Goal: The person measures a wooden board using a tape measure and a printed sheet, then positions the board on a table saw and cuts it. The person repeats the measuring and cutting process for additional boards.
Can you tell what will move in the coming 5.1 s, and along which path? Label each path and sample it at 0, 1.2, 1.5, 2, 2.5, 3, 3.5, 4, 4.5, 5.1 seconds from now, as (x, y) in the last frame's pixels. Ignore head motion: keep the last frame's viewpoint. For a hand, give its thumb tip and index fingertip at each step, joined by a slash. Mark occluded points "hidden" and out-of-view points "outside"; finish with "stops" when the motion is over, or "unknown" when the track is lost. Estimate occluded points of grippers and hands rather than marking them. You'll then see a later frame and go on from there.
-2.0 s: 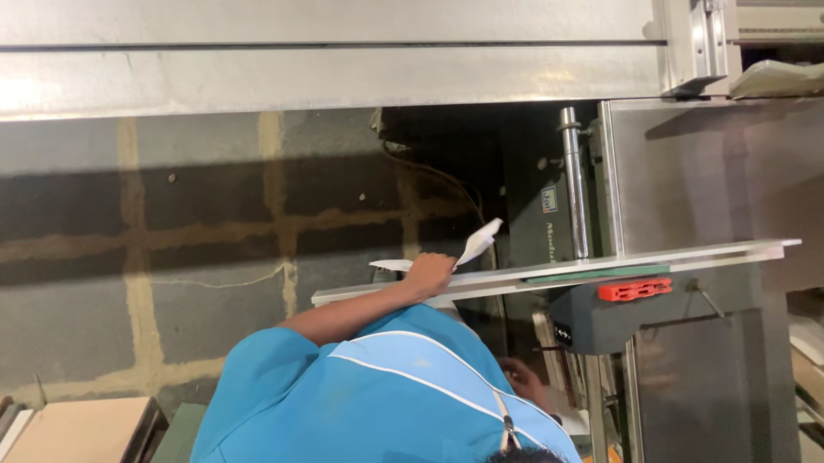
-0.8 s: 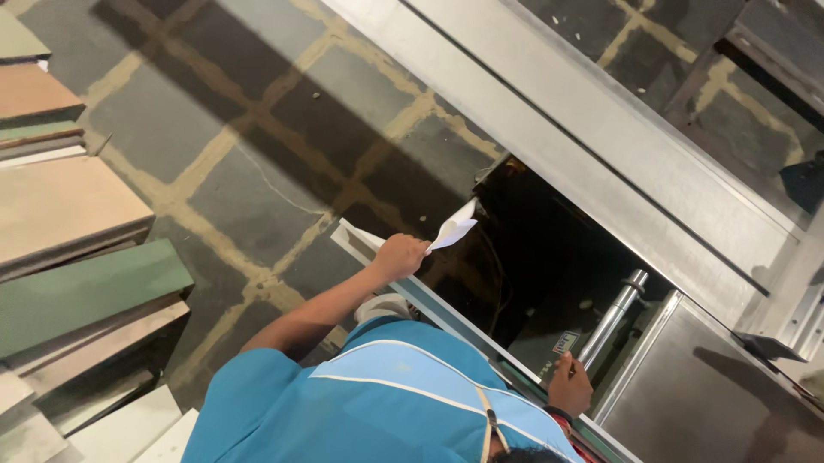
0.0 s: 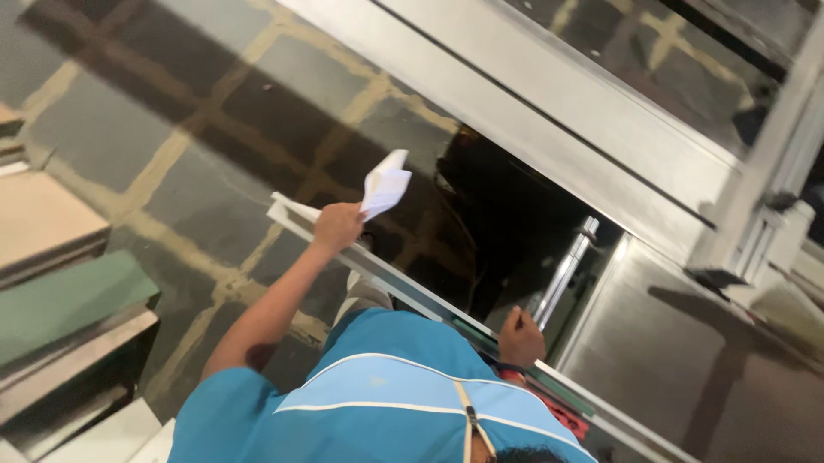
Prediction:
white printed label sheets: (385, 186) (359, 188) (348, 187) (346, 186) (343, 191) (352, 180) (357, 179) stops
left hand: (366, 214)/(363, 212) (354, 201)/(338, 207) (343, 194)/(323, 198) (336, 189)/(328, 185) (341, 186)/(313, 188) (344, 189)/(328, 188) (351, 186)/(334, 192) stops
right hand: (517, 308)/(515, 317) (517, 311)/(513, 325) (512, 310)/(506, 324) (502, 301)/(494, 316) (503, 300)/(496, 316) (513, 302)/(508, 316) (517, 301)/(513, 317) stops

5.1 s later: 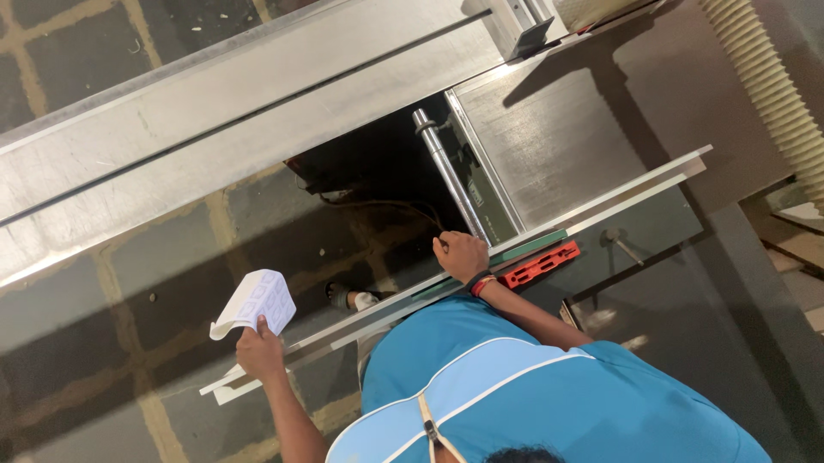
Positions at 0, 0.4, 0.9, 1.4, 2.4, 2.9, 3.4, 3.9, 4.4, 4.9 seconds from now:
white printed label sheets: (257, 304) (254, 303) (255, 297) (255, 299) (249, 294) (248, 287) (249, 290) (254, 300) stops

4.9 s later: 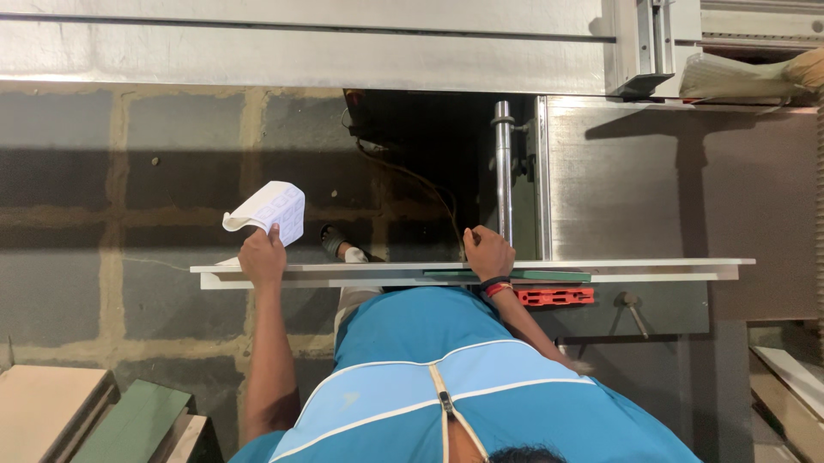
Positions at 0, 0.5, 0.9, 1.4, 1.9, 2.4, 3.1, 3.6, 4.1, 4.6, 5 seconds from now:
white printed label sheets: (270, 212) (269, 211) (271, 214) (273, 216) (274, 217) (270, 214) (274, 218) (273, 214) (358, 187) (404, 221) (404, 208)
left hand: (277, 222)/(270, 232) (274, 224)/(269, 236) (274, 225)/(269, 236) (275, 226)/(270, 237) (276, 226)/(270, 238) (276, 226)/(271, 236) (277, 226)/(271, 239) (276, 222)/(270, 235) (300, 198)/(296, 176) (355, 213)/(343, 193) (364, 200)/(344, 174)
right hand: (467, 229)/(472, 238) (469, 230)/(472, 239) (468, 231)/(472, 240) (468, 231)/(472, 239) (467, 231)/(471, 240) (467, 231)/(471, 240) (467, 232)/(471, 241) (467, 232)/(471, 241) (461, 215)/(459, 189) (449, 221)/(444, 192) (441, 203)/(440, 184)

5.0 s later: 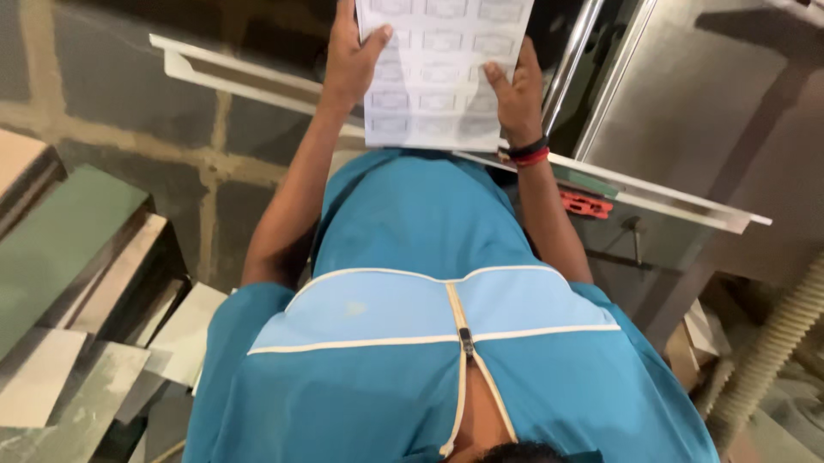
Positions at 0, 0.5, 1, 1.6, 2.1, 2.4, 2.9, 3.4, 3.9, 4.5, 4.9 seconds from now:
white printed label sheets: (438, 54) (431, 45) (421, 38) (423, 60) (425, 62) (424, 61) (424, 45) (432, 39) (432, 50) (443, 72) (430, 70)
left hand: (391, 25)/outside (378, 41)/outside (368, 30)/outside (365, 35)/outside (366, 40)/outside (366, 39)/outside (363, 38)/outside (419, 142)/(436, 91) (411, 112)/(417, 103) (414, 92)/(406, 96) (329, 35)/(336, 51)
right hand: (484, 63)/(492, 35) (471, 74)/(474, 61) (474, 56)/(468, 49) (486, 56)/(471, 54) (490, 61)/(473, 58) (489, 60)/(472, 57) (487, 55)/(470, 61) (486, 51)/(473, 61) (488, 47)/(473, 42) (497, 98)/(484, 55) (491, 101)/(499, 70)

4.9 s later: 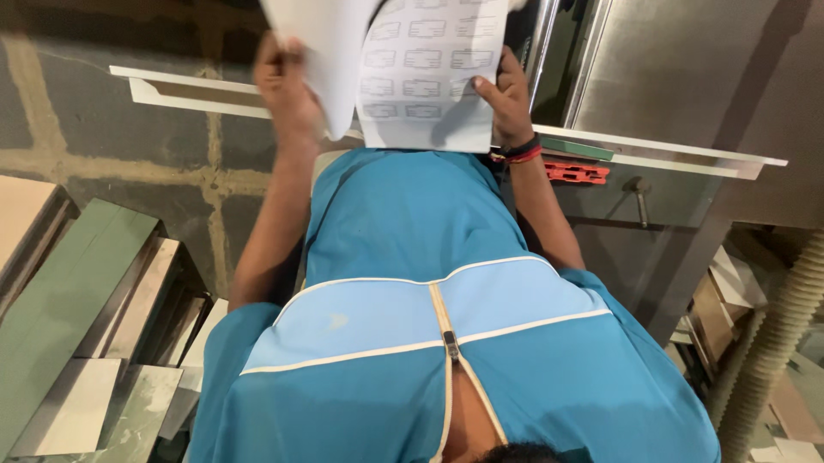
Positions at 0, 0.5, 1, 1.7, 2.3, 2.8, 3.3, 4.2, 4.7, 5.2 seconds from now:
white printed label sheets: (406, 62) (417, 56) (422, 47) (385, 41) (391, 48) (384, 58) (388, 67) (378, 69) stops
left hand: (298, 46)/(309, 59) (227, 65)/(236, 71) (431, 158)/(440, 127) (323, 37)/outside (333, 52)/(307, 8) (330, 49)/(326, 48) (334, 55)/(326, 59) (326, 59)/(319, 59) (317, 65)/(308, 61) (325, 66)/(313, 69)
right hand: (473, 81)/(477, 48) (486, 82)/(489, 49) (476, 73)/(468, 44) (475, 54)/(446, 36) (435, 62)/(434, 46) (438, 75)/(441, 62) (452, 95)/(455, 79) (446, 99)/(451, 85) (439, 103)/(444, 90) (442, 103)/(447, 93)

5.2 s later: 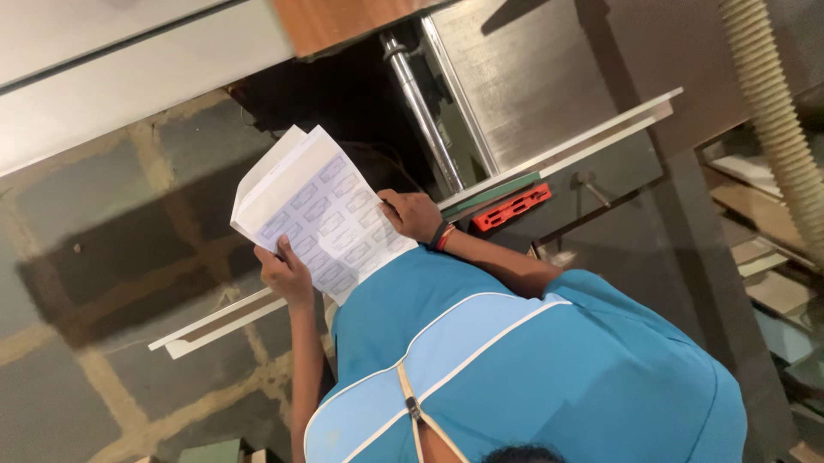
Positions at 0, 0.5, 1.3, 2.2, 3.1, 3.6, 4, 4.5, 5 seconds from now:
white printed label sheets: (319, 215) (324, 211) (325, 214) (321, 213) (328, 209) (326, 214) (308, 240) (287, 278) (271, 299)
left hand: (283, 236)/(277, 243) (292, 240)/(280, 233) (290, 244)/(284, 238) (286, 243)/(278, 236) (298, 236)/(292, 228) (289, 232)/(290, 229) (263, 252)/(264, 249) (252, 279)/(249, 279) (240, 296)/(233, 293)
right hand: (381, 206)/(381, 197) (380, 197)/(383, 189) (381, 200)/(381, 191) (377, 200)/(379, 191) (384, 192)/(385, 183) (401, 187)/(401, 178) (541, 239)/(546, 235) (603, 266)/(617, 264) unknown

